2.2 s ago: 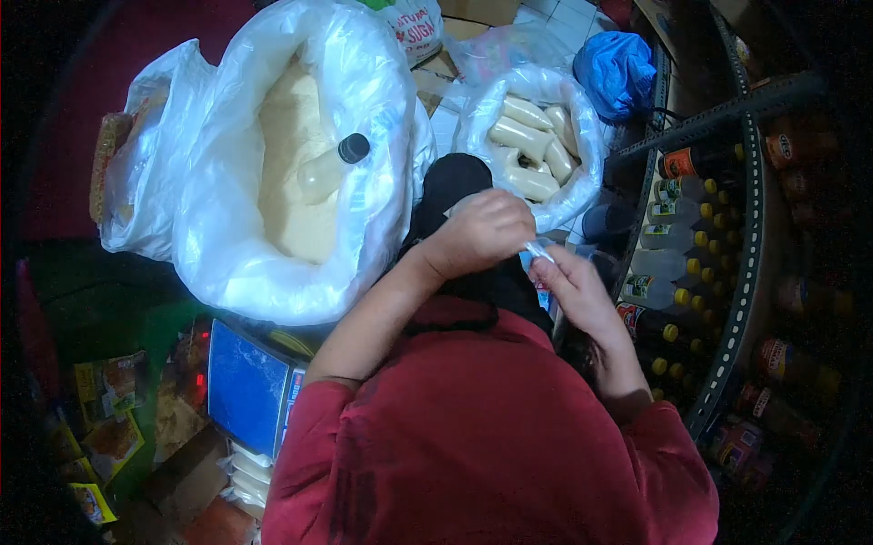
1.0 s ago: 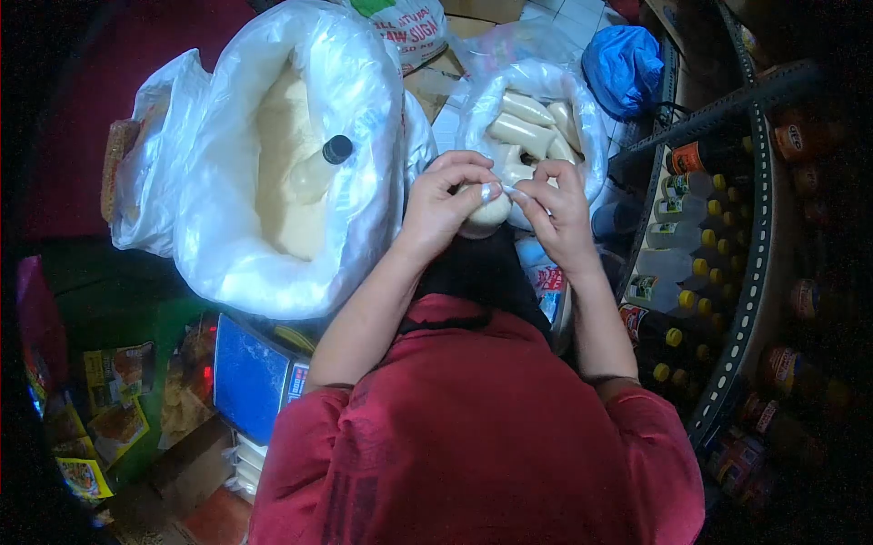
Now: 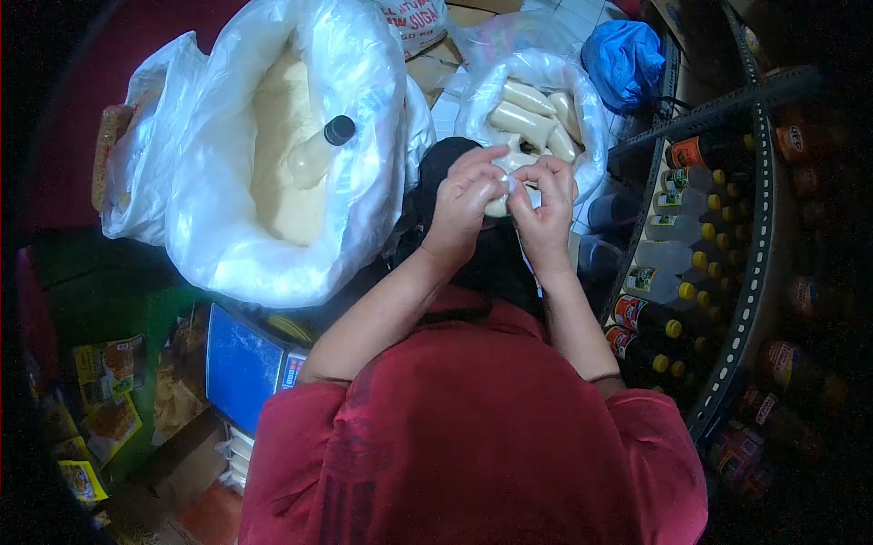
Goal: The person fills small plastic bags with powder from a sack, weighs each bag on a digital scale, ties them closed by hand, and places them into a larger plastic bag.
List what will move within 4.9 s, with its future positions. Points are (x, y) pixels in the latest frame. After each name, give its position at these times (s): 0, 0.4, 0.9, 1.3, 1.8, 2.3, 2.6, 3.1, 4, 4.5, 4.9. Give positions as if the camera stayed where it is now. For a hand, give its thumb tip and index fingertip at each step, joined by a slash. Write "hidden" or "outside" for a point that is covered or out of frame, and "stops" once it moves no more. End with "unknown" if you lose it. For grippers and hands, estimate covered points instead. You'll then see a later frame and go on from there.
small filled bag of powder: (498, 202) (505, 208) (494, 195) (494, 200) (495, 180) (537, 147) (545, 149) stops
small clear plastic bag: hidden hidden hidden hidden hidden hidden hidden (123, 152) (99, 181) (237, 140) (349, 170)
left hand: (498, 184)/(505, 182) (508, 186)/(515, 190) (496, 176)/(499, 170) (505, 197)/(503, 187) (480, 166)/(481, 129) (489, 184)/(492, 160) (493, 257)/(519, 222) (204, 395)/(200, 350) (74, 263)/(92, 191) (117, 155)/(170, 94) (226, 71)/(342, 59)
right hand: (514, 186)/(521, 177) (520, 200)/(532, 195) (512, 169)/(506, 188) (531, 156)/(529, 181) (475, 211)/(505, 163) (535, 157)/(545, 120) (508, 75)/(518, 47) (83, 148)/(103, 119) (133, 107)/(128, 101) (422, 24)/(386, 9) (400, 115)/(384, 139)

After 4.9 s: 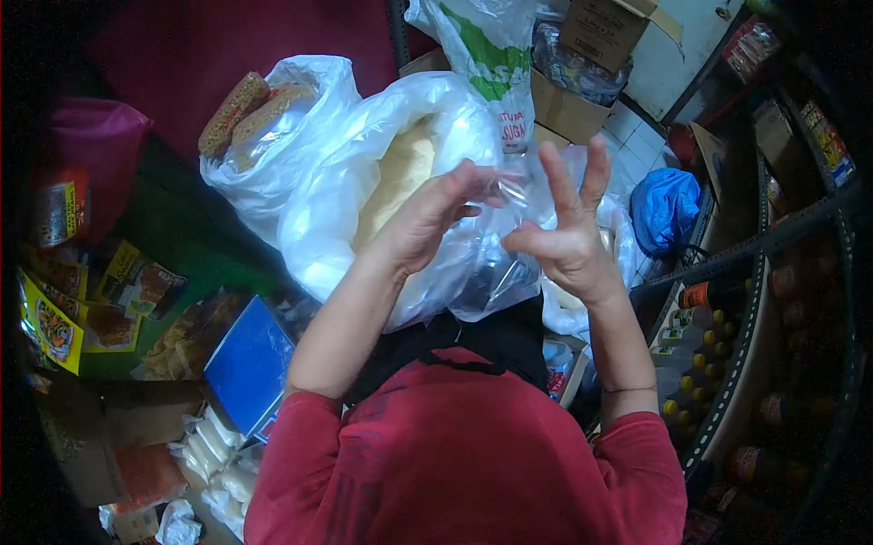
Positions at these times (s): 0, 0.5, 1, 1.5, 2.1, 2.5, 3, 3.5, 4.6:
small clear plastic bag: (494, 245) (508, 237) (440, 241) (350, 195) (217, 332) (248, 299) (261, 301) (307, 302) (341, 213)
cut plastic bottle scoop with black cap: (424, 216) (424, 216) (424, 216) (424, 216) (420, 204) (417, 195) (424, 236) (385, 243) (365, 132)
left hand: (457, 154)/(505, 178) (524, 185)/(498, 181) (449, 182)/(425, 181) (327, 174)/(323, 127) (148, 352)/(149, 322) (234, 320)/(240, 293) (243, 324)/(246, 294) (287, 291)/(291, 255) (323, 177)/(337, 130)
right hand: (526, 226)/(515, 236) (581, 221)/(571, 214) (496, 191)/(509, 188) (347, 146)/(345, 133) (353, 218)/(346, 191) (436, 182)/(433, 180) (446, 238)/(442, 220) (402, 255)/(403, 233) (390, 146)/(393, 116)

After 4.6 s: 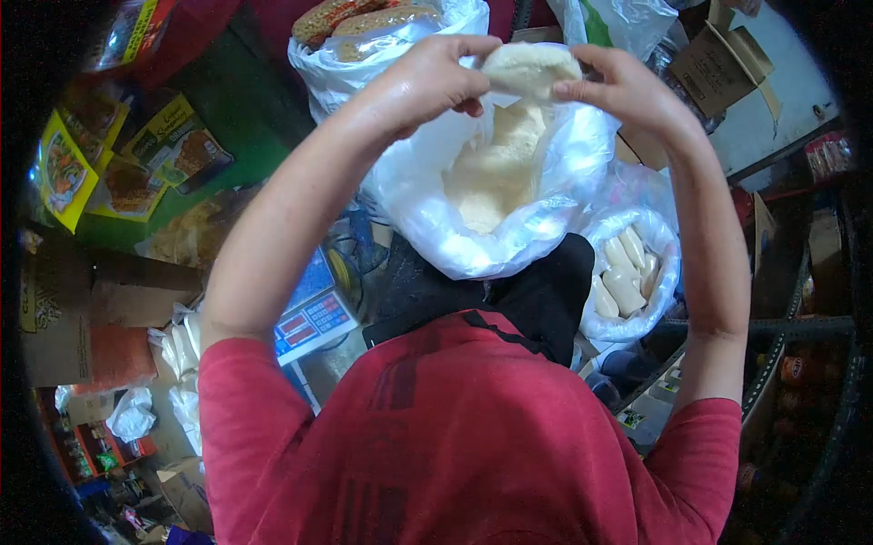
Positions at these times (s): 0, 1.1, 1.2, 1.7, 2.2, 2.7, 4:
small clear plastic bag: (484, 136) hidden hidden (466, 77) (386, 128) (452, 161) (447, 159)
cut plastic bottle scoop with black cap: (529, 71) hidden hidden (546, 108) (477, 190) (546, 116) (571, 18)

